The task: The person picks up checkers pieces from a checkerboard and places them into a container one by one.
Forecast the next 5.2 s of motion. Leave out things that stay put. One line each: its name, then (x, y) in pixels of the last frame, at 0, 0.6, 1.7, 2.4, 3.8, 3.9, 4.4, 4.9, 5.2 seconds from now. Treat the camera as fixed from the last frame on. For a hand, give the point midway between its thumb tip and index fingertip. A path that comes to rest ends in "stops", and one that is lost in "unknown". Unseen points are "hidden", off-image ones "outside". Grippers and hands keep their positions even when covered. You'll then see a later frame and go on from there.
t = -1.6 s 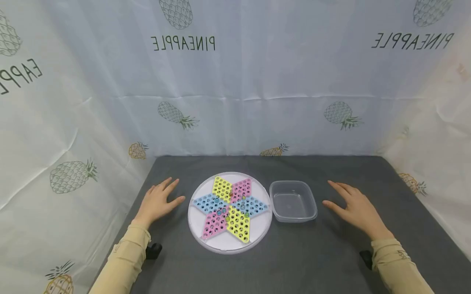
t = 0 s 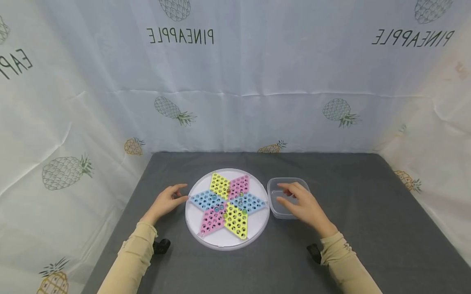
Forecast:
green glass marble: (244, 212) (244, 212) (244, 212) (245, 210) (247, 203) (247, 203) (248, 199) (262, 190) (270, 186)
right hand: (278, 195) (258, 203) (241, 213) (244, 213) (246, 208) (246, 208) (247, 204) (261, 192) (270, 188)

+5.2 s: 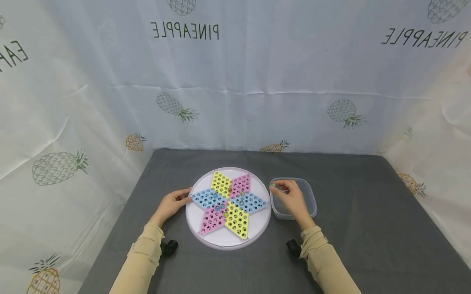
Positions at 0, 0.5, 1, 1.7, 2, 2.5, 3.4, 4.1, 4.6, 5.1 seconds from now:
right hand: (272, 188) (279, 187) (278, 190) (276, 189) (277, 188) (277, 185) (263, 179) (243, 191) (240, 199) (241, 203)

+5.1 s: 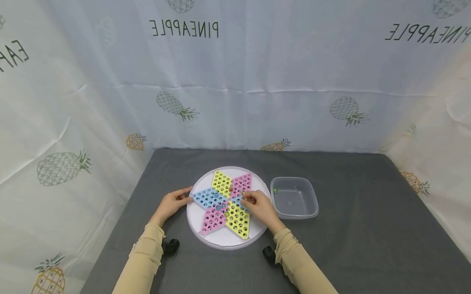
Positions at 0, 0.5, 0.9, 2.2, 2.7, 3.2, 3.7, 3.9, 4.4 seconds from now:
clear bluish glass marble: (242, 199) (243, 200) (243, 200) (241, 195) (249, 192) (265, 189) (277, 188) stops
right hand: (242, 203) (242, 204) (242, 205) (242, 197) (249, 194) (265, 191) (277, 189) (280, 189) (281, 191)

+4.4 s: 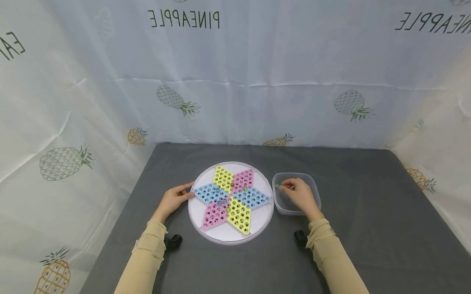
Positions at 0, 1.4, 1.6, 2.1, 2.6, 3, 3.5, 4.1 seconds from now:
clear bluish glass marble: (281, 186) (278, 192) (277, 202) stops
right hand: (282, 188) (278, 190) (279, 189) (280, 185) (277, 181) (272, 180) (265, 182) (251, 187)

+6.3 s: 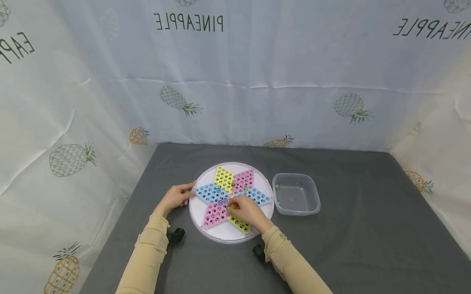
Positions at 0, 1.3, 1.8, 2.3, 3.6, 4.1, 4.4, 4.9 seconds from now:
yellow-green glass marble: (230, 207) (238, 201) (248, 198) (265, 191) (280, 186) (278, 191) (279, 192) (278, 199)
right hand: (226, 212) (237, 204) (246, 201) (265, 195) (281, 188) (279, 192) (278, 192) (279, 188)

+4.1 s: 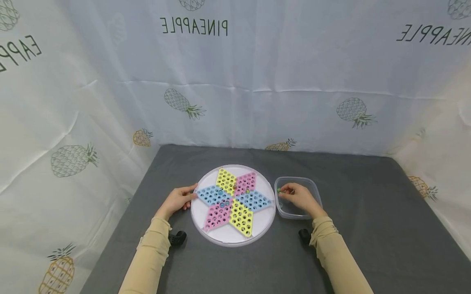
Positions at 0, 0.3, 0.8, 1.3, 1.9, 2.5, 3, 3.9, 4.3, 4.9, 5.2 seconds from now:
green glass marble: (247, 192) (247, 192) (247, 192) (247, 192) (247, 192) (247, 192) (247, 192) (246, 190) (245, 186) (249, 181) (254, 180)
right hand: (281, 195) (280, 195) (282, 191) (280, 187) (272, 183) (256, 183) (246, 188) (246, 193) (243, 189) (249, 184) (254, 182)

